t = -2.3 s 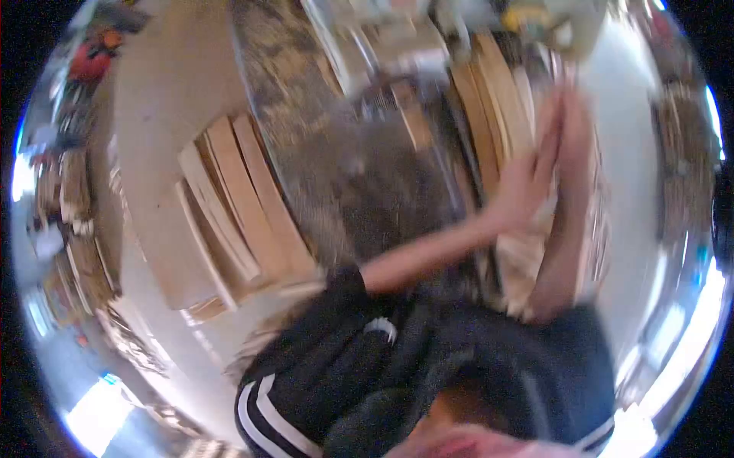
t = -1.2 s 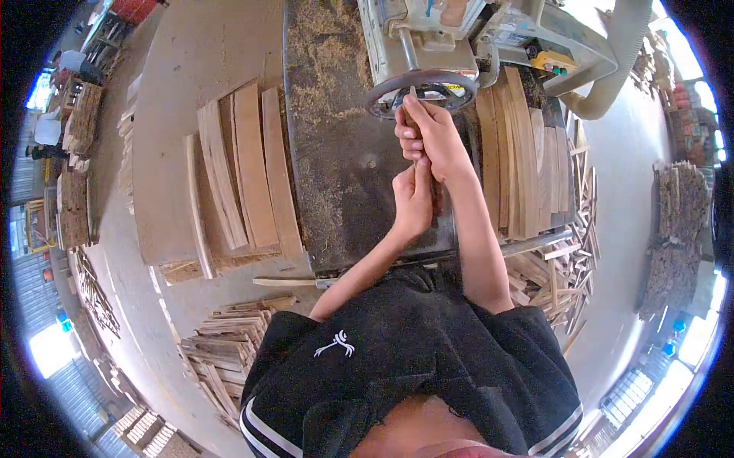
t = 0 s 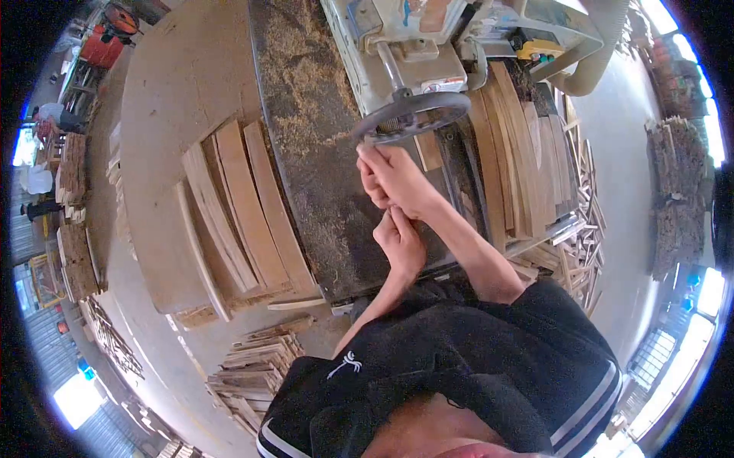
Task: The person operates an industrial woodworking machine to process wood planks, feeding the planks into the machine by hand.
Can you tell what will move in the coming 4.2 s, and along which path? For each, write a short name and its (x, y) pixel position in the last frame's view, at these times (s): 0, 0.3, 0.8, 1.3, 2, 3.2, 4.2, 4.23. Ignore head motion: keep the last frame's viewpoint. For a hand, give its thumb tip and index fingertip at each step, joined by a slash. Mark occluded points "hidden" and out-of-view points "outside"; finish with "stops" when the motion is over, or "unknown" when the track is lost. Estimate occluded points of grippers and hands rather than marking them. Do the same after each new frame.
black machine handwheel: (411, 119) (411, 119) (413, 120) (411, 119) (412, 122) (408, 113) (390, 107) (393, 107)
thin wooden stick: (369, 144) (448, 122) (369, 151) (440, 132) (435, 139) (447, 161) hidden hidden
left hand: (393, 202)/(411, 217) (463, 181)/(467, 201) (391, 199)/(410, 211) (446, 180)/(452, 200) (445, 184)/(448, 201) (444, 209)/(453, 230) (350, 125)/(396, 102) (349, 125)/(393, 105)
right hand: (361, 144)/(369, 172) (451, 116)/(450, 144) (366, 148)/(372, 169) (439, 129)/(438, 150) (434, 131)/(431, 151) (449, 159)/(439, 178) (461, 180)/(488, 141) (461, 177)/(489, 137)

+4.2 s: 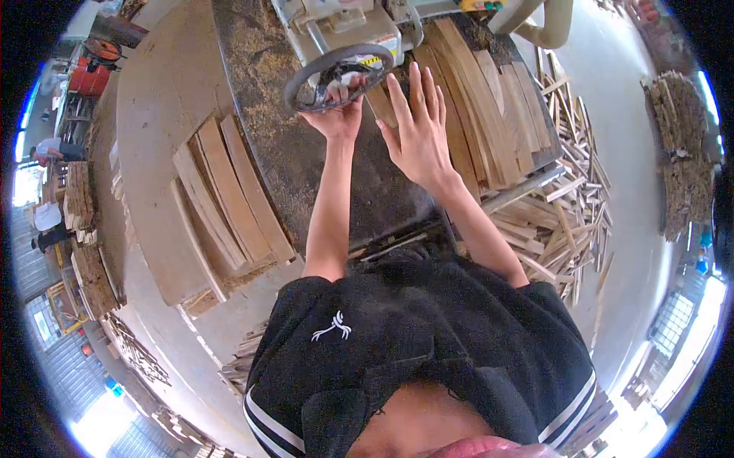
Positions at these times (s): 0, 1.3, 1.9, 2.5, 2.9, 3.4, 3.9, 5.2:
black machine handwheel: (338, 78) (344, 84) (344, 83) (331, 84) (319, 88) (338, 78) (339, 77) (339, 72)
light brown wood plank: (380, 104) (380, 104) (380, 104) (380, 104) (380, 104) (380, 104) (394, 127) (265, 207)
left hand: (293, 99)/(329, 74) (335, 108)/(327, 109) (365, 79)/(367, 63) (218, 106)/(245, 93) (285, 97)/(317, 90) (318, 48)/(315, 81) (283, 73)/(288, 86) (312, 224)/(296, 208)
right hand: (383, 120)/(395, 74) (322, 83)/(307, 73) (295, 80)/(282, 52) (298, 83)/(288, 77) (309, 71)/(284, 73) (361, 61)/(358, 56) (384, 135)/(395, 110) (355, 271)/(350, 254)

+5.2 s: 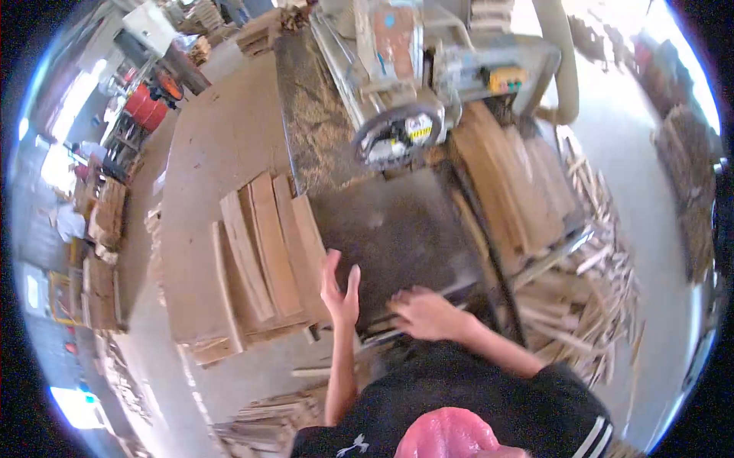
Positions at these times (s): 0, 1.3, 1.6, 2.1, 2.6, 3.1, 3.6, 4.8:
left hand: (357, 275)/(344, 257) (449, 333)/(444, 300) (436, 349)/(433, 316) (441, 371)/(432, 338) (449, 352)/(455, 336) (446, 336)/(465, 326) (452, 323)/(466, 318) (401, 326)/(384, 311)
right hand: (397, 324)/(393, 308) (450, 322)/(415, 295) (437, 333)/(404, 312) (445, 346)/(442, 338) (477, 342)/(468, 332) (477, 330)/(472, 321) (474, 319)/(474, 313) (448, 316)/(455, 297)

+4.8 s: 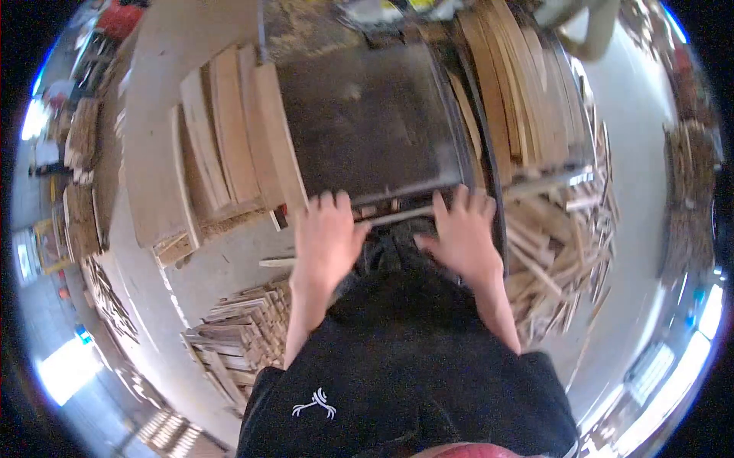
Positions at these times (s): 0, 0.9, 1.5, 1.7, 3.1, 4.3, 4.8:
brown wood plank: (411, 37) (411, 37) (456, 26) (458, 26) (429, 23) (400, 34) (396, 37)
left hand: (365, 223)/(346, 201) (372, 179)/(357, 154) (420, 56)/(422, 25) (419, 60)/(421, 27) (418, 36)/(401, 40) (413, 45)/(395, 42) (282, 107)/(265, 106)
right hand: (427, 219)/(438, 196) (466, 121)/(480, 121) (483, 142)/(487, 138) (511, 128)/(508, 126) outside (492, 107)/(492, 90) (399, 50)/(419, 36)

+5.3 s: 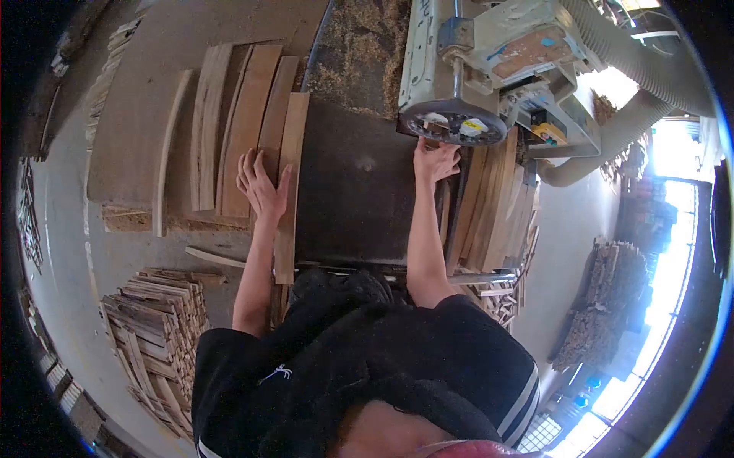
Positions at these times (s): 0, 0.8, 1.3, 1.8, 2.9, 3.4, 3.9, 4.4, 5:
left hand: (287, 166)/(260, 151) (284, 169)/(258, 154) (285, 169)/(260, 155) (284, 168)/(257, 155) (443, 150)/(418, 137) (440, 143)/(426, 128) (458, 163)/(449, 145) (455, 162)/(445, 145) (425, 126)/(413, 112)
right hand: (424, 139)/(451, 142) (424, 144)/(448, 146) (426, 139)/(453, 138) (423, 140)/(451, 141) (452, 284)/(464, 279) (446, 300)/(460, 299) (442, 298)/(453, 297) stops

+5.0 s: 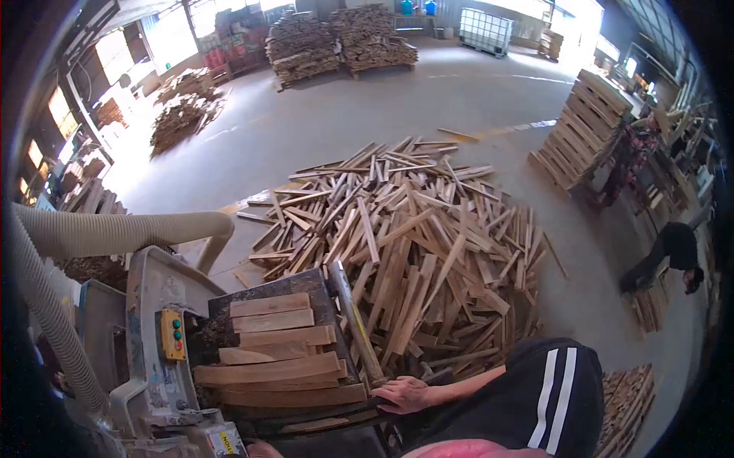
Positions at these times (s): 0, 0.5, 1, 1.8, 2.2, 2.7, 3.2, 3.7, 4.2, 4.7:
brown wood plank: hidden hidden hidden (252, 431) (253, 440) (266, 448) (271, 450) (275, 451) (288, 455) (306, 454)
left hand: (253, 430)/(250, 442) (257, 441)/(252, 451) (254, 437)/(253, 451) (244, 435)/(246, 445) (255, 438)/(249, 450) (278, 449)/outside (286, 443)/outside (293, 442)/outside (317, 444)/outside (357, 434)/(335, 457)

